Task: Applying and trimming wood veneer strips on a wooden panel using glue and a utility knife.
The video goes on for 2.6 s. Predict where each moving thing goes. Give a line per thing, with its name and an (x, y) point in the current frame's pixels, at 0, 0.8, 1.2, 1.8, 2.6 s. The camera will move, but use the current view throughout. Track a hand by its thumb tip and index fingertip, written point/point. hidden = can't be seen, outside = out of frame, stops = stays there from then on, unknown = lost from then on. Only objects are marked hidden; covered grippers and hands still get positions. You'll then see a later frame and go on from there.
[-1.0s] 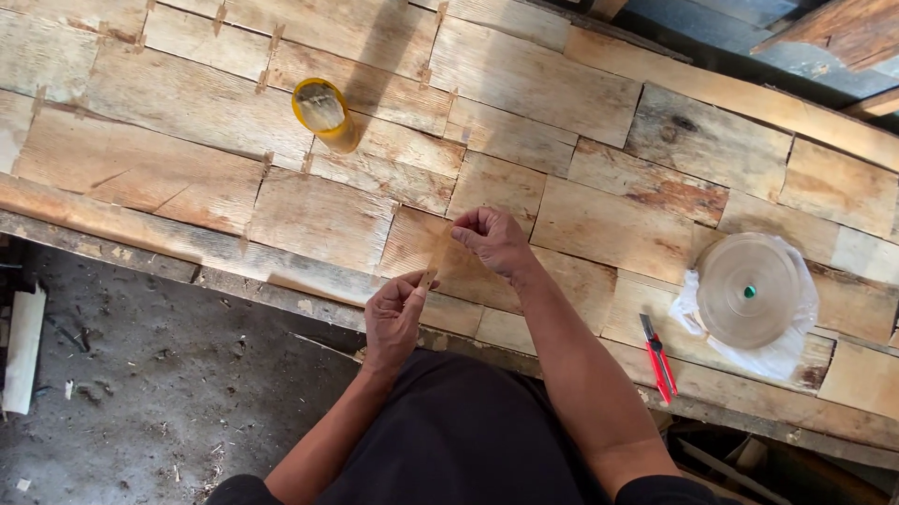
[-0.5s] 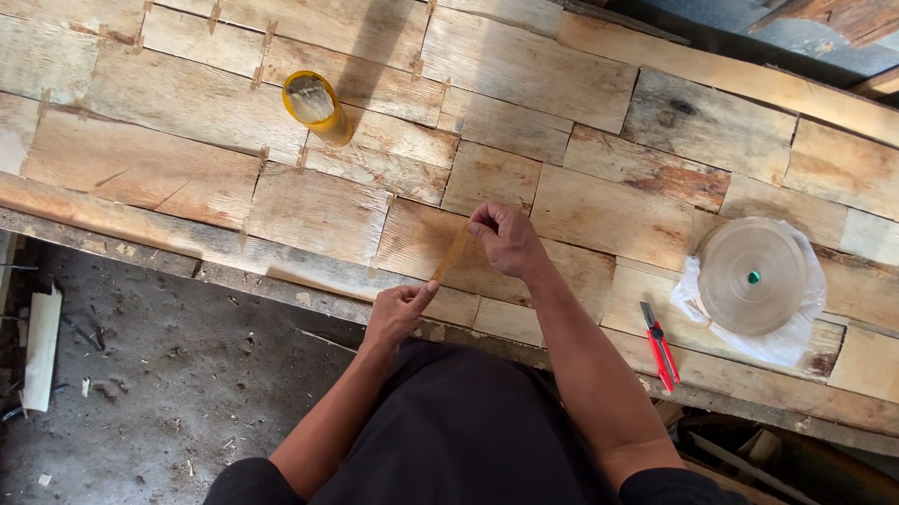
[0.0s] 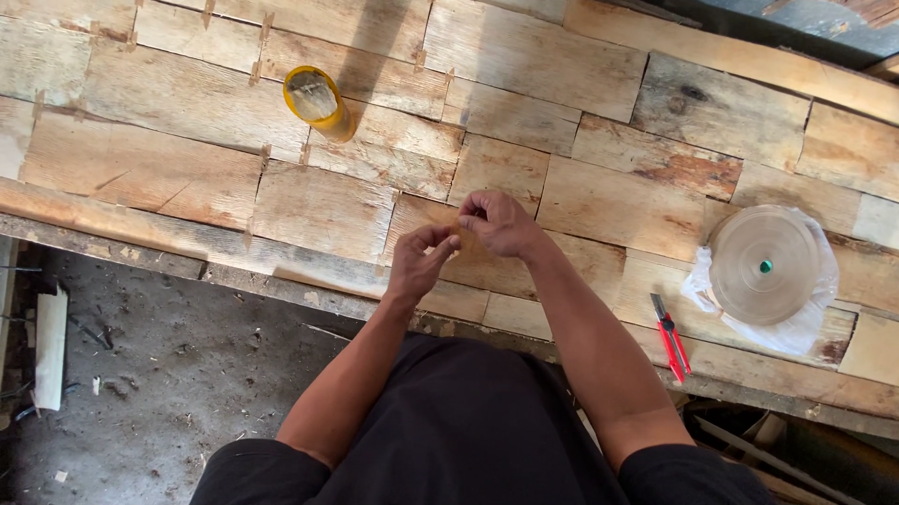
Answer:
left hand: (457, 239)/(456, 232) (456, 210)/(455, 222) (453, 214)/(451, 222) (452, 216)/(446, 225) (450, 209)/(447, 228)
right hand: (460, 222)/(467, 222) (461, 191)/(464, 192) (459, 193)/(464, 194) (464, 180)/(472, 183) (446, 210)/(470, 188)

